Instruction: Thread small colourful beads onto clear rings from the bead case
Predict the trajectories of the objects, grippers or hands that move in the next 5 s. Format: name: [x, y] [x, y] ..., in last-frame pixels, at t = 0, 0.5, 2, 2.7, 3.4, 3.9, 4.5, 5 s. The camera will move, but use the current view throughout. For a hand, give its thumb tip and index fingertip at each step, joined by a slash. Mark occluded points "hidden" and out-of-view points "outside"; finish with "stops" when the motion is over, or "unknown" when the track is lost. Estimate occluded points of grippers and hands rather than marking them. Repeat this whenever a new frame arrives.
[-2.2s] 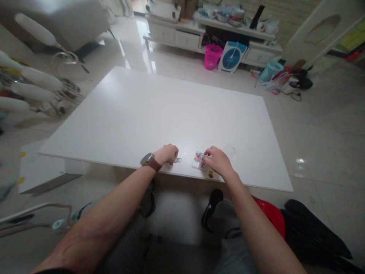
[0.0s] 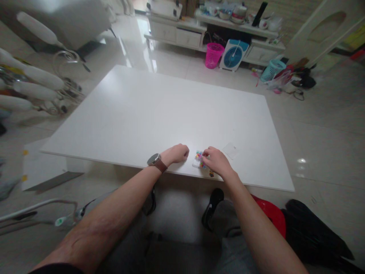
left hand: [183, 157]/[186, 160] [184, 156]/[184, 158] [195, 150]/[197, 149] [196, 151]/[198, 150] [188, 142]/[190, 140] [188, 142]/[190, 141] [180, 149]/[183, 150] [177, 161]/[180, 155]
right hand: [203, 156]/[202, 159] [202, 156]/[202, 159] [197, 150]/[197, 149] [198, 149]/[199, 149] [199, 160]/[198, 160] [198, 161]/[198, 163] [202, 161]/[200, 164] [201, 159]/[199, 160]

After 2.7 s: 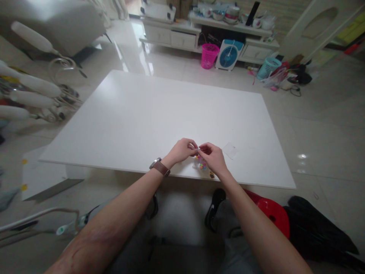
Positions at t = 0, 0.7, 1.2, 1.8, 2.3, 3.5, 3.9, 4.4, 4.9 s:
small ring with gold piece: hidden [178, 160] [178, 160] [178, 160] [178, 162] [196, 149] stops
left hand: [195, 152]/[197, 151] [187, 144]/[189, 142] [187, 144]/[189, 143] [179, 151]/[182, 152] [177, 163]/[179, 158] [197, 151]/[195, 148] [199, 149]/[197, 146] [199, 149]/[199, 147] [200, 150]/[197, 150]
right hand: [197, 151]/[199, 150] [199, 161]/[197, 162] [198, 163]/[198, 165] [201, 163]/[201, 165] [201, 161]/[199, 162] [197, 150]/[197, 151] [197, 147]/[199, 149] [196, 150]/[197, 149] [197, 151]/[196, 150]

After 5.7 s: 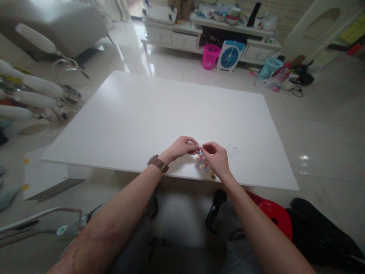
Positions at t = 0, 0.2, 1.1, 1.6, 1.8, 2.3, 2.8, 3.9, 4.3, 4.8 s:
left hand: [201, 149]/[199, 148] [202, 149]/[199, 148] [202, 153]/[200, 150] [201, 154]/[198, 153] [199, 155]/[198, 154] [196, 156]/[198, 151] [197, 156]/[198, 152] [178, 158]/[180, 158] [192, 150]/[192, 149] [202, 149]/[202, 148]

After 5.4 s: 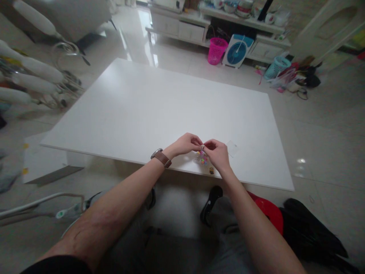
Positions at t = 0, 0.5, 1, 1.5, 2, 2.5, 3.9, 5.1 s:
clear plastic lid: [233, 148] [233, 148] [233, 148] [233, 148] [227, 152] [229, 150] [207, 153] [206, 154]
left hand: [201, 150]/[203, 148] [194, 146]/[197, 145] [193, 144]/[196, 145] [192, 146]/[195, 147] [197, 165]/[207, 149] [196, 162]/[203, 150] [199, 156]/[206, 149] [201, 162]/[210, 150]
right hand: [203, 147]/[202, 148] [201, 157]/[198, 159] [202, 157]/[200, 158] [201, 159]/[200, 163] [224, 156]/[225, 146] [224, 155]/[227, 146] [205, 164]/[206, 147] [203, 163]/[204, 142]

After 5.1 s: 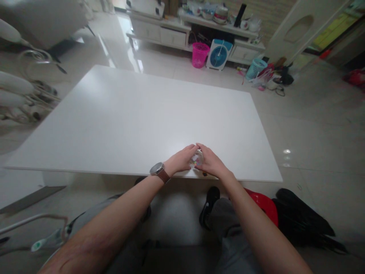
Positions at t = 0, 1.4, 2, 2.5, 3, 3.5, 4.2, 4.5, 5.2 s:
left hand: [193, 165]/[201, 152] [192, 164]/[192, 157] stops
right hand: [196, 165]/[194, 144] [198, 166]/[195, 154] stops

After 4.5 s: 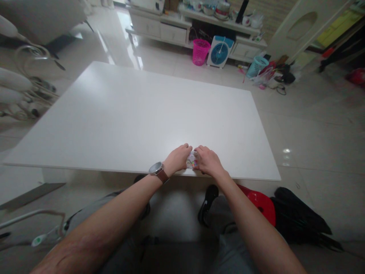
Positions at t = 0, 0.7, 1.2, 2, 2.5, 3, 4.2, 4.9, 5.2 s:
clear plastic lid: [192, 158] [192, 159] [191, 158] [192, 159] [191, 158] [191, 157] [175, 156] [183, 156] [184, 158]
left hand: [187, 162]/[190, 156] [187, 162]/[192, 155] [188, 162]/[192, 155] [186, 162]/[191, 153] [188, 163]/[192, 154] [187, 163]/[191, 154] [171, 157]/[172, 147] [177, 164]/[184, 150] [180, 163]/[187, 149]
right hand: [195, 164]/[195, 155] [194, 165]/[195, 155] [195, 165]/[195, 155] [194, 165]/[192, 154] [195, 165]/[192, 154] [194, 164]/[191, 153] [195, 167]/[190, 152] [194, 162]/[190, 150] [192, 164]/[187, 151]

